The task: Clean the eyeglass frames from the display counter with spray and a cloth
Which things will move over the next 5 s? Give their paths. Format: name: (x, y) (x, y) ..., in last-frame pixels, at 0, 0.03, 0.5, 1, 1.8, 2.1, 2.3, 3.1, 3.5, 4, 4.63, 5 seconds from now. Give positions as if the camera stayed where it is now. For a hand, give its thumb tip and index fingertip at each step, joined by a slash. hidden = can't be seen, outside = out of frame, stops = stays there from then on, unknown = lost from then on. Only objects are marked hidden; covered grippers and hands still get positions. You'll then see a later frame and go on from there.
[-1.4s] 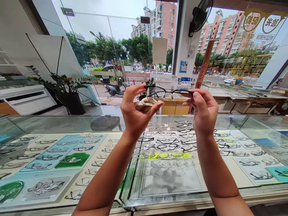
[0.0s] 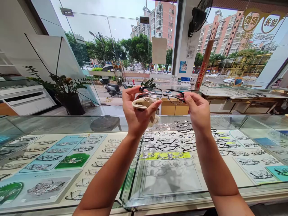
black half-rim eyeglasses: (164, 95) (164, 95) (164, 90) (173, 94) (197, 133) (194, 148) (193, 148) hidden hidden hidden hidden hidden
thin dark eyeglasses with tag: hidden hidden hidden hidden hidden hidden hidden (193, 146) (191, 146) (171, 132) (164, 132) (163, 132)
beige cleaning cloth: (146, 106) (146, 106) (151, 122) (153, 131) (135, 133) (137, 132) (137, 131) (138, 133) (137, 130) (139, 131) (151, 139) (153, 143)
left hand: (163, 103)/(140, 89) (163, 103)/(140, 89) (149, 91)/(149, 94) (164, 97)/(167, 105) (137, 123)/(135, 125) (138, 123)/(137, 124) (139, 122)/(137, 124) (139, 123)/(137, 125) (139, 124)/(138, 125) (144, 126)/(142, 128) (158, 133)/(158, 133) (162, 135)/(160, 135)
right hand: (185, 94)/(181, 95) (184, 94)/(181, 95) (178, 101)/(177, 94) (173, 107)/(173, 105) (205, 141)/(203, 139) (203, 157)/(199, 158) (202, 158)/(199, 159) (197, 146)/(195, 147) (198, 146)/(196, 148) (176, 129)/(175, 128) (169, 135)/(165, 133) (166, 138)/(163, 133)

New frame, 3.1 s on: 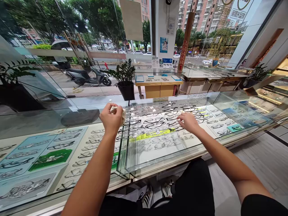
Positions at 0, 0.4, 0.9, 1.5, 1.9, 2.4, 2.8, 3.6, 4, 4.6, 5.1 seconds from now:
thin dark eyeglasses with tag: (176, 121) (174, 121) (154, 110) (148, 111) (147, 112) (145, 113) (147, 114) (148, 114) (150, 115) stops
beige cleaning cloth: (121, 116) (119, 114) (122, 114) (136, 119) (139, 122) (138, 123) (138, 120) (139, 120) (140, 122) stops
left hand: (121, 106)/(119, 108) (121, 107)/(120, 108) (127, 108)/(124, 110) (142, 113)/(142, 114) (146, 113)/(145, 114) (145, 113)/(144, 115) (147, 114)/(144, 117) (147, 114)/(145, 118) (149, 116)/(146, 119) stops
right hand: (179, 120)/(178, 121) (180, 120)/(178, 122) (159, 107)/(158, 106) (153, 113)/(149, 112) (151, 116)/(147, 112) (149, 119)/(145, 115) (151, 113)/(152, 115) (149, 115)/(151, 115) (150, 115)/(154, 118) (150, 118)/(152, 118) (150, 119)/(151, 118)

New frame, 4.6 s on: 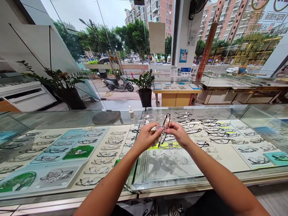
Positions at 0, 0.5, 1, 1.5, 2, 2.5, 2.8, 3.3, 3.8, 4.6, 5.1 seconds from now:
thin dark eyeglasses with tag: (164, 129) (164, 129) (164, 127) (163, 130) (167, 123) (163, 121) (166, 123) (178, 119) (181, 117) (183, 117) (180, 112)
beige cleaning cloth: (154, 135) (154, 135) (152, 132) (138, 122) (137, 122) (153, 125) (154, 128) (154, 131) (129, 130) (137, 116) (142, 108)
small white spray bottle: (131, 113) (131, 113) (131, 113) (131, 113) (131, 113) (131, 113) (131, 113) (131, 113) (131, 113) (136, 102) (138, 97)
left hand: (164, 129)/(161, 131) (164, 130)/(161, 133) (160, 127)/(160, 129) (144, 118)/(146, 117) (143, 116)/(140, 113) (157, 127)/(164, 123) (159, 127)/(164, 124) (161, 128)/(160, 126) (126, 116)/(125, 112) unknown
right hand: (165, 131)/(167, 131) (165, 132)/(166, 131) (165, 131)/(167, 131) (163, 136)/(167, 136) (168, 125)/(169, 125) (168, 127)/(169, 127) (171, 125)/(170, 125) (180, 119)/(179, 121) (187, 116)/(186, 117) (187, 118)/(186, 118) (184, 111)/(182, 112)

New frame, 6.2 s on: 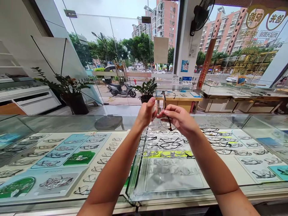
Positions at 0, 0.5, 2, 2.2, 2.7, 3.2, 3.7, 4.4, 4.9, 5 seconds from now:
thin dark eyeglasses with tag: (166, 111) (172, 106) (169, 108) (168, 109) (177, 116) (175, 124) (174, 124) (172, 127) (169, 128) (168, 129)
beige cleaning cloth: hidden hidden (129, 139) (129, 139) (126, 141) (154, 133) (155, 138) (156, 144) (157, 141) (157, 144)
small white spray bottle: (152, 104) (157, 114) (131, 123) stops
left hand: (155, 96)/(153, 115) (167, 108)/(155, 121) (133, 126)/(131, 122) (135, 125)/(129, 121) (130, 129)/(127, 130) (157, 123)/(154, 125) (163, 130)/(158, 127) (156, 126)/(160, 129) stops
right hand: (164, 111)/(165, 113) (171, 103)/(172, 106) (168, 106)/(168, 108) (167, 107)/(167, 108) (176, 114)/(178, 116) (174, 124)/(176, 125) (174, 123)/(175, 125) (172, 126)/(173, 128) (168, 129)/(167, 127) (167, 129)/(166, 127)

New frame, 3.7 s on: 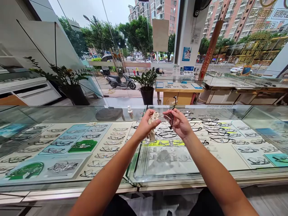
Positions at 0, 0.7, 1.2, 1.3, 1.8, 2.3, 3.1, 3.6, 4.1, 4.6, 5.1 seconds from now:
thin dark eyeglasses with tag: (171, 112) (169, 115) (167, 116) (165, 117) (167, 115) (169, 114) (171, 78) (164, 78) (162, 78) stops
beige cleaning cloth: (153, 126) (153, 131) (153, 129) (154, 131) (155, 130) (161, 128) (164, 98) (161, 101) (157, 96) stops
left hand: (160, 118)/(155, 116) (152, 114)/(158, 118) (153, 113)/(156, 119) (154, 113)/(158, 118) (156, 117)/(155, 113) (165, 120)/(163, 120) (174, 86)/(172, 87) (165, 87)/(166, 88) (167, 89)/(163, 85) (171, 91)/(164, 87) (173, 92)/(164, 88)
right hand: (171, 111)/(172, 113) (169, 114)/(170, 116) (165, 116)/(164, 115) (164, 117)/(163, 115) (165, 114)/(166, 116) (169, 114)/(169, 115) (171, 81)/(171, 85) (172, 87)/(173, 89) (169, 89)/(171, 91) (167, 93)/(170, 93) (166, 94)/(171, 94)

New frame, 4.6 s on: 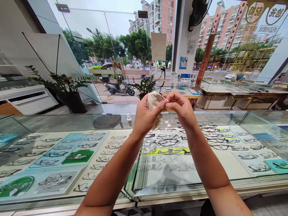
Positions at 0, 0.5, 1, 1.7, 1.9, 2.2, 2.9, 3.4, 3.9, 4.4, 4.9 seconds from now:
thin dark eyeglasses with tag: (161, 91) (161, 91) (161, 92) (165, 93) (169, 94) (170, 93) (168, 94) (170, 99) (162, 109) (163, 107) (162, 110)
beige cleaning cloth: (156, 106) (156, 106) (157, 105) (158, 105) (161, 107) (163, 116) (159, 107) (153, 113) (151, 111) (154, 108) (153, 113)
left hand: (169, 102)/(163, 98) (171, 104)/(163, 99) (172, 103)/(162, 100) (172, 101)/(165, 103) (170, 100)/(167, 102) (173, 107)/(170, 106) (166, 98)/(166, 103) (153, 91)/(156, 104) (152, 91)/(154, 104) (159, 107)/(157, 102) (156, 95)/(154, 106)
right hand: (166, 104)/(168, 104) (165, 105)/(170, 105) (166, 102)/(170, 105) (167, 99)/(168, 103) (168, 95)/(167, 98) (171, 93)/(169, 96) (167, 95)/(168, 99) (169, 98)/(170, 101) (159, 109)/(160, 110) (163, 105)/(164, 108) (160, 110)/(163, 113)

